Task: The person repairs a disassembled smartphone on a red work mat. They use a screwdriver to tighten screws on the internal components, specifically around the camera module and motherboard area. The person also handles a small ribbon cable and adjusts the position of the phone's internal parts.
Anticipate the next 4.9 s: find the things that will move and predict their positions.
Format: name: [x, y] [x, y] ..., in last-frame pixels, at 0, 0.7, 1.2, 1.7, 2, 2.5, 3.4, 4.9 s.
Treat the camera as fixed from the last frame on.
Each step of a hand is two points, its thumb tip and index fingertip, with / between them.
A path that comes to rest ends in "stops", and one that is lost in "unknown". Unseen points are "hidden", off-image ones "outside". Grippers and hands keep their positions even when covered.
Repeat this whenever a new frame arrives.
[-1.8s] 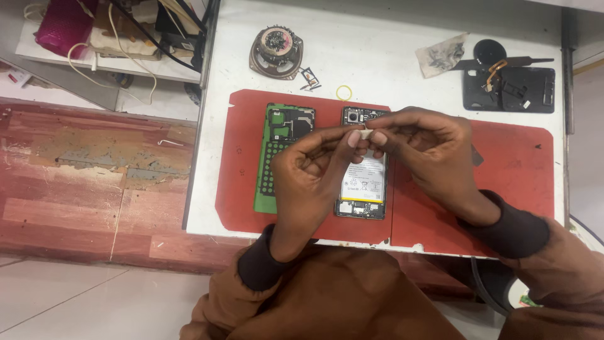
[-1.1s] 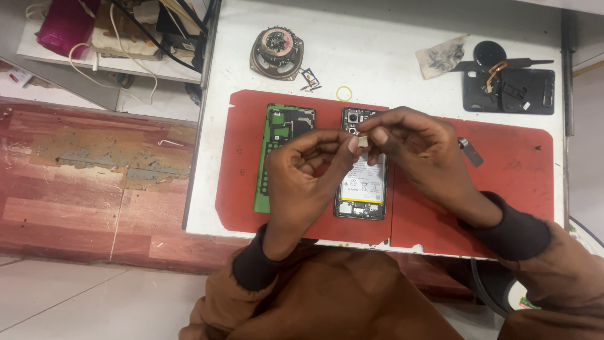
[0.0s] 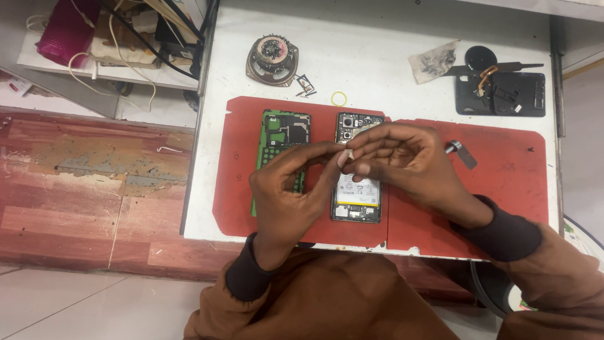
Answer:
small silver connector piece: [349, 154] [354, 148] [378, 132] [371, 136] [370, 140] [366, 138] [363, 156] [372, 140]
left hand: [341, 158]/[339, 143] [349, 155]/[346, 135] [374, 136]/[369, 129] [365, 139]/[362, 132] [356, 145]/[358, 116] [357, 145]/[359, 130] [350, 158]/[359, 149] [361, 147]/[364, 129]
right hand: [363, 167]/[354, 147] [368, 157]/[358, 139] [391, 133]/[380, 126] [385, 143]/[375, 137] [386, 138]/[373, 139] [376, 144]/[369, 133] [372, 155]/[370, 147] [384, 139]/[377, 103]

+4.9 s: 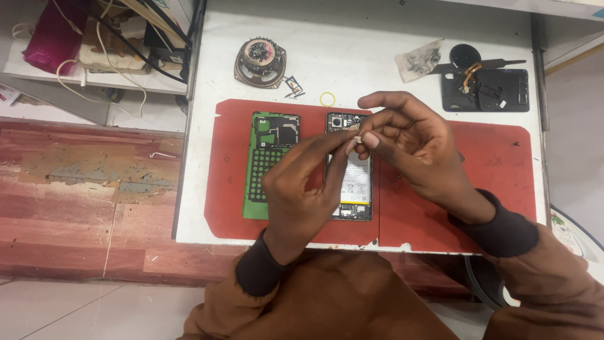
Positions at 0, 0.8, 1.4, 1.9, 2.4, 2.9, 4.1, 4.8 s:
small silver connector piece: [358, 140] [345, 145] [345, 146] [346, 156] [348, 141] [356, 123] [365, 137] [365, 139]
left hand: [347, 147]/[348, 129] [339, 146]/[336, 137] [335, 148]/[335, 146] [347, 166]/[332, 153] [344, 156]/[336, 147] [357, 135]/[344, 122] [333, 187]/[341, 175] [349, 199]/[354, 184]
right hand: [370, 138]/[362, 104] [356, 149]/[355, 133] [357, 154]/[352, 142] [360, 164]/[352, 157] [360, 144]/[352, 135] [364, 126]/[355, 128] [373, 142]/[374, 132] [373, 147]/[372, 133]

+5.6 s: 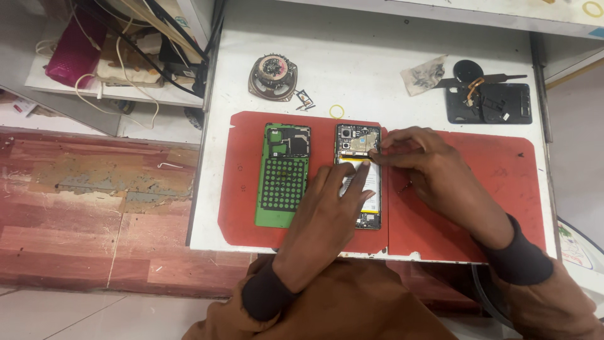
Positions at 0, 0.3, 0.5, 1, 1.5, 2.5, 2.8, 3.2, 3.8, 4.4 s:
black motherboard cover: [288, 142] [288, 142] [288, 142] [288, 142] [289, 146] [379, 131] [382, 134] [377, 139] [368, 144] [370, 146]
left hand: [369, 198]/[366, 166] [387, 200]/[368, 152] [389, 201]/[364, 170] [400, 203]/[368, 190] [377, 199]/[360, 165] [379, 191]/[369, 161] [380, 187]/[372, 162] [377, 185]/[371, 162] [384, 200]/[376, 157] [382, 205]/[377, 159]
right hand: [409, 172]/[379, 158] [421, 170]/[378, 156] [407, 164]/[377, 152] [310, 166]/[292, 123] [312, 158]/[293, 121] [401, 130]/[387, 118] [405, 132]/[389, 119] [399, 135]/[384, 124] [383, 164]/[377, 127] [389, 148]/[380, 126]

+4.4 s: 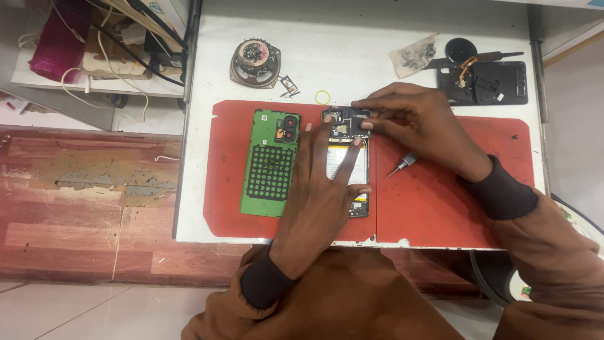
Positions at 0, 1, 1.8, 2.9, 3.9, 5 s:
opened smartphone with exposed battery: [345, 162] [345, 162] [345, 162] [345, 162] [354, 152] [351, 151]
black motherboard cover: [347, 124] [340, 126] [336, 125] [344, 125] [362, 115] [357, 115]
left hand: [364, 183]/[355, 137] [349, 174]/[338, 142] [353, 179]/[344, 142] [365, 232]/[324, 138] [331, 127]/[316, 83] [326, 110]/[330, 95]
right hand: [368, 125]/[358, 104] [362, 118]/[351, 107] [356, 120]/[351, 105] [360, 136]/[355, 107] [379, 125]/[373, 89] [376, 121]/[369, 91]

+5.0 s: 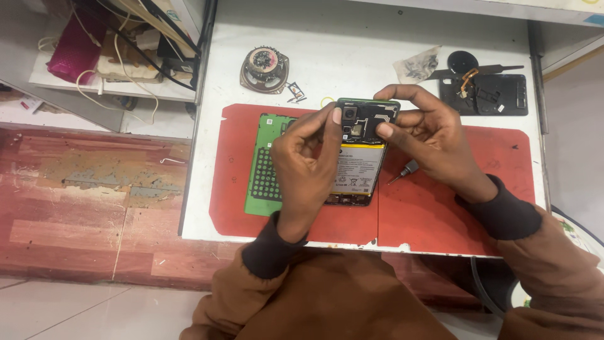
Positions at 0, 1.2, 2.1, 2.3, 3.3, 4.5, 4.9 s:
opened smartphone with exposed battery: [359, 157] [358, 154] [357, 156] [358, 155] [362, 155] [368, 167] [362, 160]
black motherboard cover: [366, 122] [365, 118] [365, 120] [364, 119] [372, 116] [383, 138] [370, 129]
left hand: [337, 115]/[341, 102] [334, 126]/[338, 107] [336, 130]/[332, 112] [336, 130]/[336, 113] [345, 134]/[340, 108] [357, 130]/[359, 117] [343, 115]/[347, 104]
right hand: [384, 129]/[379, 100] [398, 109]/[375, 103] [395, 115]/[376, 106] [391, 111]/[374, 103] [367, 135]/[381, 100] [383, 134]/[384, 127] [382, 124]/[370, 111]

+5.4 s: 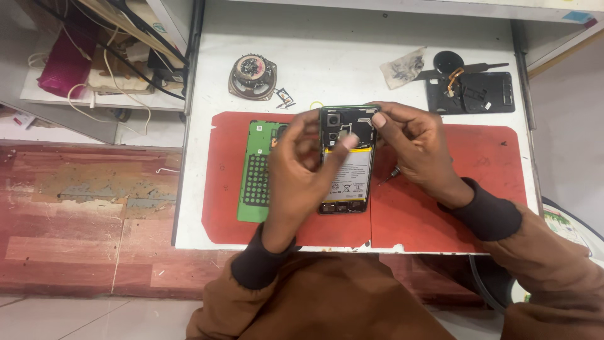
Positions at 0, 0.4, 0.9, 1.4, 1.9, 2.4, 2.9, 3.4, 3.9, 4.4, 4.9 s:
opened smartphone with exposed battery: [346, 161] [337, 165] [337, 168] [336, 171] [337, 169] [343, 166] [343, 164] [343, 168] [361, 205] [359, 193] [368, 186]
black motherboard cover: [348, 127] [336, 128] [335, 130] [333, 128] [334, 129] [345, 138] [346, 136] [341, 133] [336, 195] hidden hidden
left hand: [350, 139]/[336, 116] [352, 144]/[328, 120] [341, 142]/[324, 115] [335, 141]/[323, 118] [343, 143]/[325, 121] [330, 132]/[332, 137] [314, 124]/[332, 137] [311, 124]/[325, 128] [311, 187]/[350, 175] [318, 179]/[339, 153] [320, 182]/[340, 163]
right hand: [377, 118]/[361, 110] [363, 140]/[349, 108] [364, 142]/[354, 109] [373, 138]/[355, 114] [371, 143]/[359, 114] [371, 149]/[369, 117] [369, 147]/[369, 114] [367, 138]/[360, 109] [352, 168]/[331, 149] [362, 188]/[327, 141] [362, 181]/[327, 149]

